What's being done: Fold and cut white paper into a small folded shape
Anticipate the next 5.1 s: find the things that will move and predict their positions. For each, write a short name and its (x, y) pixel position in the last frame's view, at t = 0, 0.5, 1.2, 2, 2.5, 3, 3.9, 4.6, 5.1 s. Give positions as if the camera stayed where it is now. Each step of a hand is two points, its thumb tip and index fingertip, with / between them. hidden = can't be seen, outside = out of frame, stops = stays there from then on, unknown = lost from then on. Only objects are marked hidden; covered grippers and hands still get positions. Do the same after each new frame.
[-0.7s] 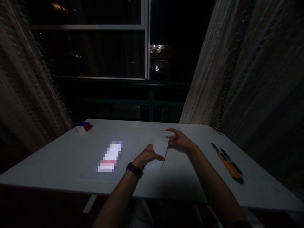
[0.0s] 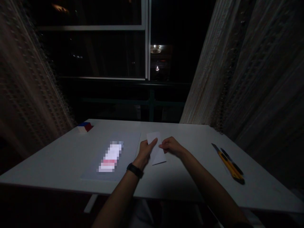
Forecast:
folded white paper: (156, 148) (156, 148) (159, 142) (160, 144) (161, 146) (162, 146) (168, 148) (167, 149) (164, 148)
left hand: (157, 140)/(157, 141) (151, 137)/(147, 135) (155, 140)/(153, 138) (157, 139)/(154, 136) (156, 140)/(155, 139) (158, 141)/(157, 139) (164, 144)/(162, 141) (163, 145)/(162, 141) (160, 143)/(159, 139)
right hand: (158, 146)/(163, 148) (163, 145)/(158, 135) (164, 139)/(164, 143) (162, 139)/(162, 137) (161, 138)/(162, 136) (161, 140)/(160, 137) (164, 140)/(165, 139) stops

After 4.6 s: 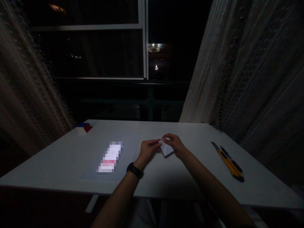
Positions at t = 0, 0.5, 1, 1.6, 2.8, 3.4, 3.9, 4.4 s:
folded white paper: (166, 148) (163, 147) (163, 148) (163, 148) (162, 144) (162, 144) (161, 145) (161, 147)
left hand: (162, 144)/(161, 140) (159, 142)/(158, 139) (159, 142)/(158, 140) (159, 143)/(158, 141) (158, 142)/(159, 137) (157, 142)/(158, 136) (157, 141)/(156, 136) (157, 140)/(157, 139)

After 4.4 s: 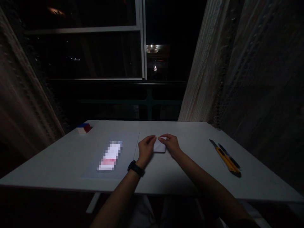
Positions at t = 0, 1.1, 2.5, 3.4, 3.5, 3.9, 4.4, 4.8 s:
folded white paper: (160, 145) (157, 144) (158, 145) (157, 145) (158, 145) (157, 145) (157, 143) (158, 138)
right hand: (159, 139)/(160, 138) (160, 137)/(162, 140) (160, 139)/(164, 141) (159, 138)/(162, 142) (159, 139)/(162, 142) (159, 140)/(162, 143) (158, 141)/(163, 145) (160, 137)/(163, 141)

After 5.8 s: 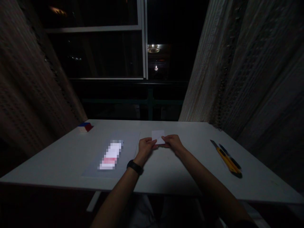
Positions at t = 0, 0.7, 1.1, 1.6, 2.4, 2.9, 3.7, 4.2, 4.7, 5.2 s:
folded white paper: (158, 137) (158, 151) (156, 151) (156, 149) (157, 151) (154, 149) (157, 147) (160, 147) (161, 144) (157, 140)
left hand: (159, 140)/(155, 141) (159, 141)/(158, 143) (157, 139)/(155, 142) (156, 137)/(154, 141) (159, 140)/(157, 142) (155, 138)/(153, 141) (157, 137)/(157, 140) (163, 146)/(159, 142) (162, 145)/(156, 139) (155, 137)/(151, 136)
right hand: (161, 137)/(164, 141) (159, 149)/(163, 150) (157, 146)/(161, 149) (157, 144)/(162, 150) (158, 143)/(158, 145) (161, 146)/(159, 147) (159, 143)/(160, 145) (161, 139)/(162, 141) (163, 137)/(165, 138) (162, 138)/(164, 141)

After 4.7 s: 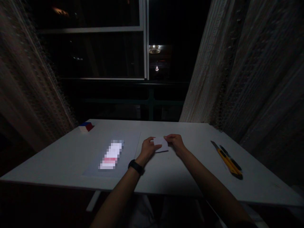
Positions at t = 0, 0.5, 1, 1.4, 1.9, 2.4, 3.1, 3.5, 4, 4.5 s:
folded white paper: (161, 144) (158, 140) (159, 140) (157, 140) (161, 143) (165, 145) (165, 143) (163, 141) (160, 143) (162, 145)
left hand: (162, 146)/(157, 140) (156, 138)/(152, 136) (155, 137)/(154, 137) (152, 135)/(150, 135) (157, 137)/(156, 136) (162, 142)/(161, 139) (163, 143)/(161, 137) (159, 140)/(158, 136) (156, 138)/(155, 136) (159, 141)/(158, 138)

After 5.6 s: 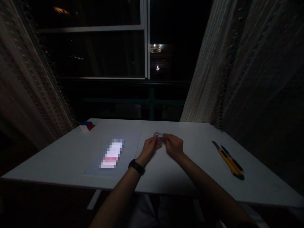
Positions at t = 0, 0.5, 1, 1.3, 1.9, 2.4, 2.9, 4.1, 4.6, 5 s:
folded white paper: (159, 136) (162, 140) (160, 144) (160, 146) (161, 147) (160, 147) (159, 147) (157, 141) (158, 137) (158, 137)
left hand: (156, 135)/(159, 139) (159, 138)/(160, 141) (157, 138)/(157, 133) (158, 139)/(159, 135) (159, 139)/(160, 135) (158, 139)/(160, 135) (157, 139)/(158, 135) (153, 136)/(153, 133) stops
right hand: (165, 139)/(161, 137) (164, 135)/(164, 131) (161, 139)/(161, 140) (160, 140)/(161, 140) (159, 141)/(161, 145) (159, 141)/(162, 145) (158, 142)/(160, 145) (156, 147)/(157, 140) (162, 138)/(162, 130) (157, 146)/(161, 130)

